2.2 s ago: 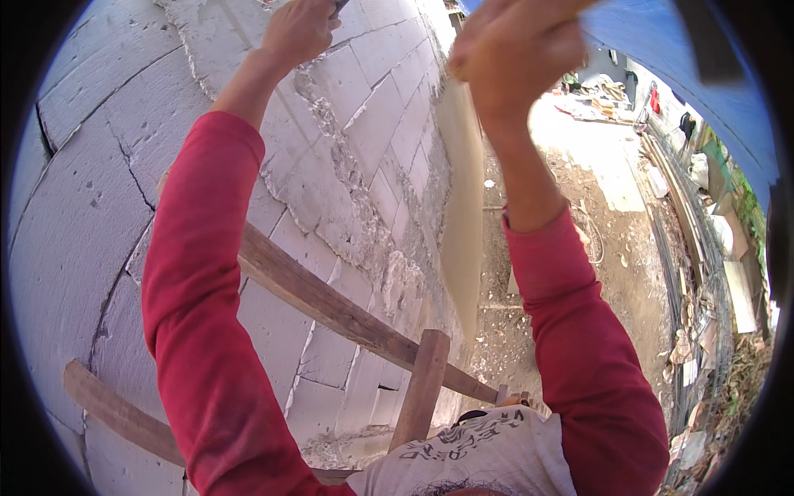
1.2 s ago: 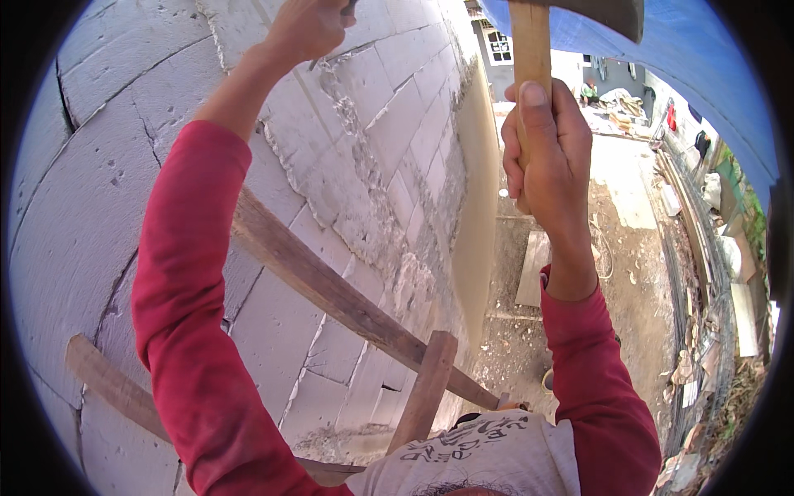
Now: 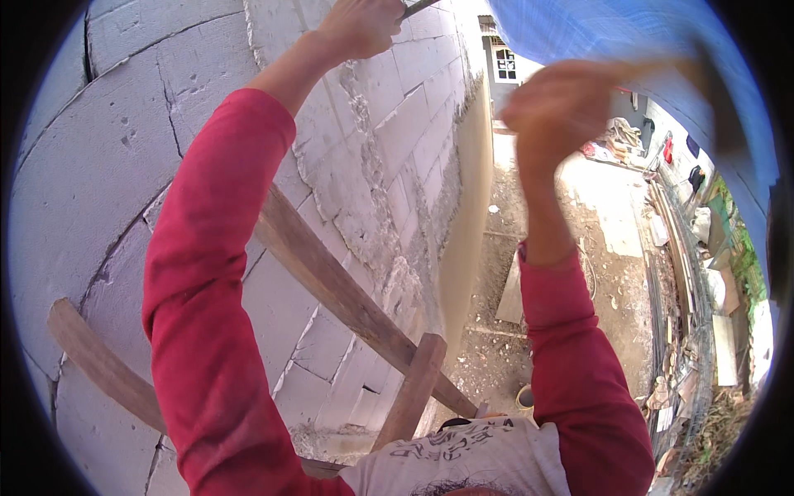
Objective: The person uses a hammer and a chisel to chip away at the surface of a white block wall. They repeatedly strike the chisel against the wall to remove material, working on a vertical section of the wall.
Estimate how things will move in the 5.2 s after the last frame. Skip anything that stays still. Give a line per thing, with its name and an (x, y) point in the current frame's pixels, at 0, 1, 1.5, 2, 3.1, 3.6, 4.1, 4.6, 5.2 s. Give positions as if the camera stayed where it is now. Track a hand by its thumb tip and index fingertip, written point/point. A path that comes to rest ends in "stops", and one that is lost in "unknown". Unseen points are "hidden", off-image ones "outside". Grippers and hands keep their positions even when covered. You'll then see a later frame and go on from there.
hatchet-style hammer with wooden handle: (645, 71) (450, 75) (591, 68) (451, 79) (647, 41) (671, 65) (639, 39) (674, 82) (608, 55)
long dark metal chisel: (399, 15) (369, 24) (369, 20) (390, 24) (373, 27) (376, 31) (385, 32) (381, 37) (351, 23)
left hand: (391, 26)/(382, 24) (373, 29)/(365, 29) (368, 25)/(363, 25) (384, 34)/(376, 35) (372, 32)/(367, 33) (375, 37)/(370, 37) (378, 39)/(372, 41) (380, 41)/(373, 40) (351, 23)/(350, 28)
right hand: (512, 63)/(503, 79) (458, 91)/(467, 116) (600, 89)/(556, 120) (469, 103)/(470, 126) (630, 46)/(582, 75) (657, 75)/(600, 84) (584, 63)/(545, 80) (568, 66)/(531, 84) (582, 66)/(556, 116)

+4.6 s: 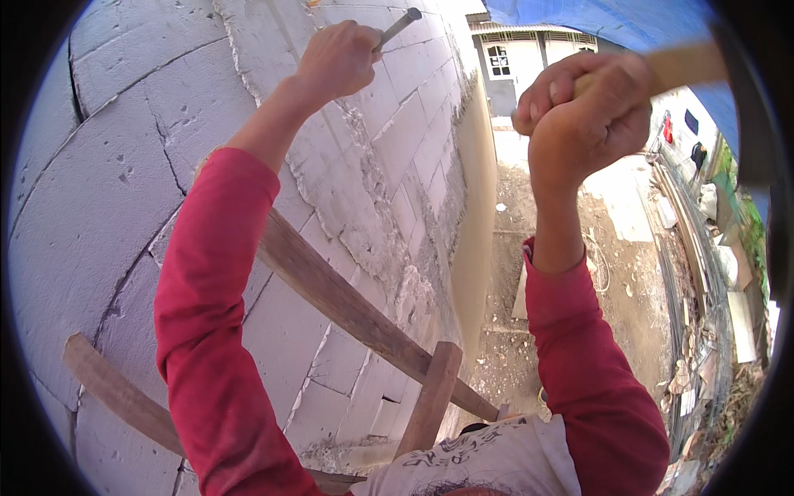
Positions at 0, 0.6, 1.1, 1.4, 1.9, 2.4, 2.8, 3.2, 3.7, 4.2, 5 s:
hatchet-style hammer with wooden handle: (672, 68) (604, 47) (559, 12) outside outside (553, 6) (457, 4) outside outside outside (610, 13)
long dark metal chisel: (376, 47) (345, 35) (349, 24) (349, 17) (360, 20) (341, 16) (359, 11) (337, 16) (368, 12) (376, 18) (367, 16)
left hand: (375, 51)/(368, 51) (345, 36)/(344, 41) (345, 30)/(345, 35) (344, 27)/(346, 30) (352, 35)/(354, 35) (342, 24)/(342, 25) (351, 28)/(350, 28) (342, 20)/(337, 23) (361, 28)/(357, 27) (369, 33)/(364, 33) (361, 31)/(359, 30)
right hand: (564, 62)/(529, 84) (578, 61)/(557, 115) (541, 29)/(531, 81) outside/(512, 21) (485, 5)/(480, 34) (529, 18)/(521, 64) (444, 29)/(459, 58) outside/(542, 11) outside/(516, 14) (555, 5)/(530, 28) (586, 17)/(554, 56)

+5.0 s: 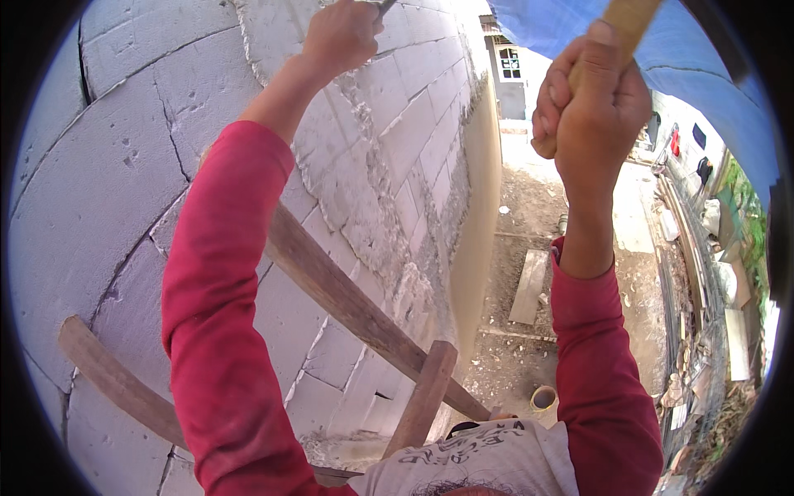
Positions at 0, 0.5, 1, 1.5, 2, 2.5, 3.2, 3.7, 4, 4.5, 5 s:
hatchet-style hammer with wooden handle: (627, 22) (476, 24) (473, 44) (459, 32) (462, 7) outside (455, 25) (442, 51) outside outside (586, 10)
long dark metal chisel: (380, 11) (395, 9) (392, 10) (380, 10) (367, 9) (377, 16) (377, 22) (366, 30) (345, 32) (352, 44) (340, 37)
left hand: (373, 26)/(371, 24) (385, 24)/(380, 23) (381, 22)/(377, 22) (374, 24)/(371, 24) (363, 23)/(361, 22) (375, 30)/(370, 30) (378, 35)/(375, 32) (374, 35)/(369, 36) (353, 38)/(350, 37) (357, 44)/(356, 46) (345, 46)/(348, 40)
right hand: (602, 25)/(567, 61) (483, 40)/(486, 76) (469, 55)/(471, 80) (458, 48)/(466, 78) (474, 28)/(474, 62) (519, 5)/(512, 37) (451, 65)/(457, 81) (447, 67)/(459, 98) (563, 0)/(544, 58) (459, 44)/(463, 76) (529, 43)/(511, 86)

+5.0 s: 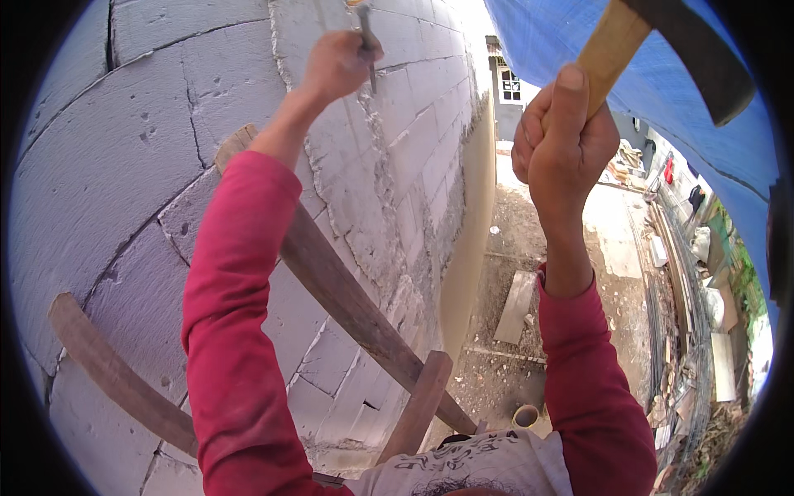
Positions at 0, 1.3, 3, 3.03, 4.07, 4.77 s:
hatchet-style hammer with wooden handle: (610, 52) (520, 301) (414, 147) (424, 141) (414, 150) (419, 155)
long dark metal chisel: (368, 45) (329, 73) (308, 160) (306, 163) (310, 163) (299, 172)
left hand: (372, 54)/(376, 49) (344, 18)/(334, 40) (308, 94)/(292, 106) (305, 91)/(290, 103) (310, 98)/(299, 112) (300, 111)/(288, 124)
right hand: (559, 76)/(537, 111) (517, 316)/(511, 324) (412, 154)/(417, 153) (413, 153)/(419, 154) (437, 166)/(442, 157) (420, 185)/(425, 181)

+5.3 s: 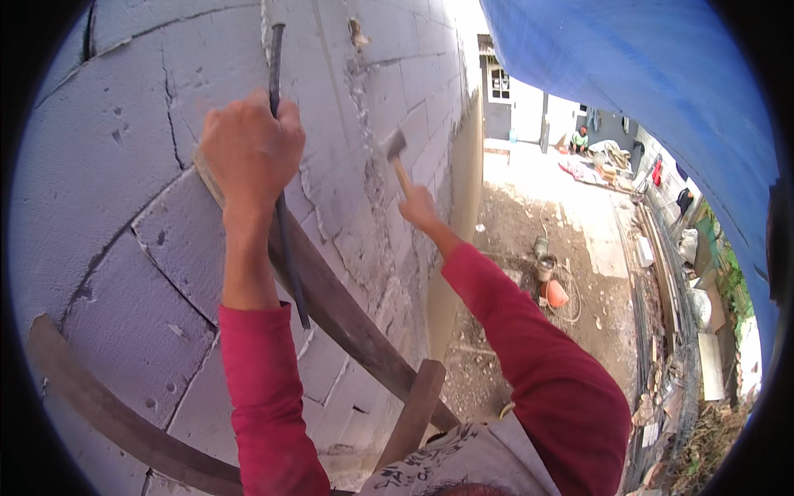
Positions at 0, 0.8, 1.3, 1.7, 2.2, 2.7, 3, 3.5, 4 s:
hatchet-style hammer with wooden handle: (401, 172) (377, 94) (381, 90) (381, 91) (386, 105) (438, 203) (495, 343) (494, 369) (492, 397)
long dark metal chisel: (278, 176) (275, 174) (286, 171) (284, 175) (276, 181) (312, 229) hidden hidden hidden
left hand: (277, 95)/(264, 111) (274, 96)/(260, 111) (291, 93)/(278, 109) (287, 97)/(275, 113) (275, 104)/(263, 115) (306, 96)/(290, 116) (304, 100)/(308, 109) (295, 110)/(302, 118) (298, 80)/(309, 96)
right hand: (404, 199)/(403, 189) (378, 130)/(387, 124) (392, 119)/(397, 119) (392, 118)/(395, 116) (387, 134)/(388, 131) (425, 227)/(435, 235) (488, 361)/(496, 364) (500, 425)/(509, 429) (500, 409)/(508, 413)

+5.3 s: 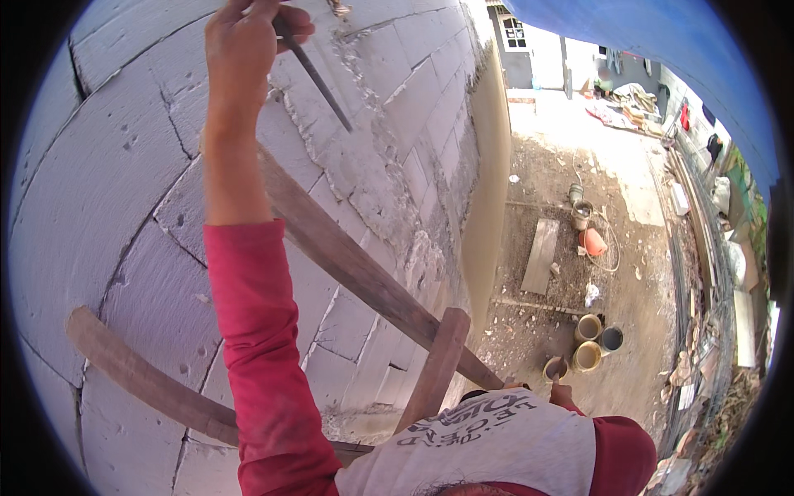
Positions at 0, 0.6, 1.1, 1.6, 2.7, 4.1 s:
hatchet-style hammer with wooden handle: (556, 377) (564, 371) (573, 221) (588, 167) (626, 240) (644, 212)
long dark metal chisel: (298, 52) (427, 154) (420, 93) (437, 80) (417, 79) (422, 80)
left hand: outside/(297, 5) (417, 163)/(434, 157) (427, 103)/(437, 89) (448, 71)/(451, 66) (426, 61)/(422, 61) (438, 65)/(433, 65)
right hand: (551, 394)/(558, 379) (566, 368)/(558, 384) (580, 239)/(563, 261) (579, 190)/(553, 174) (567, 201)/(539, 181) (621, 209)/(584, 200)

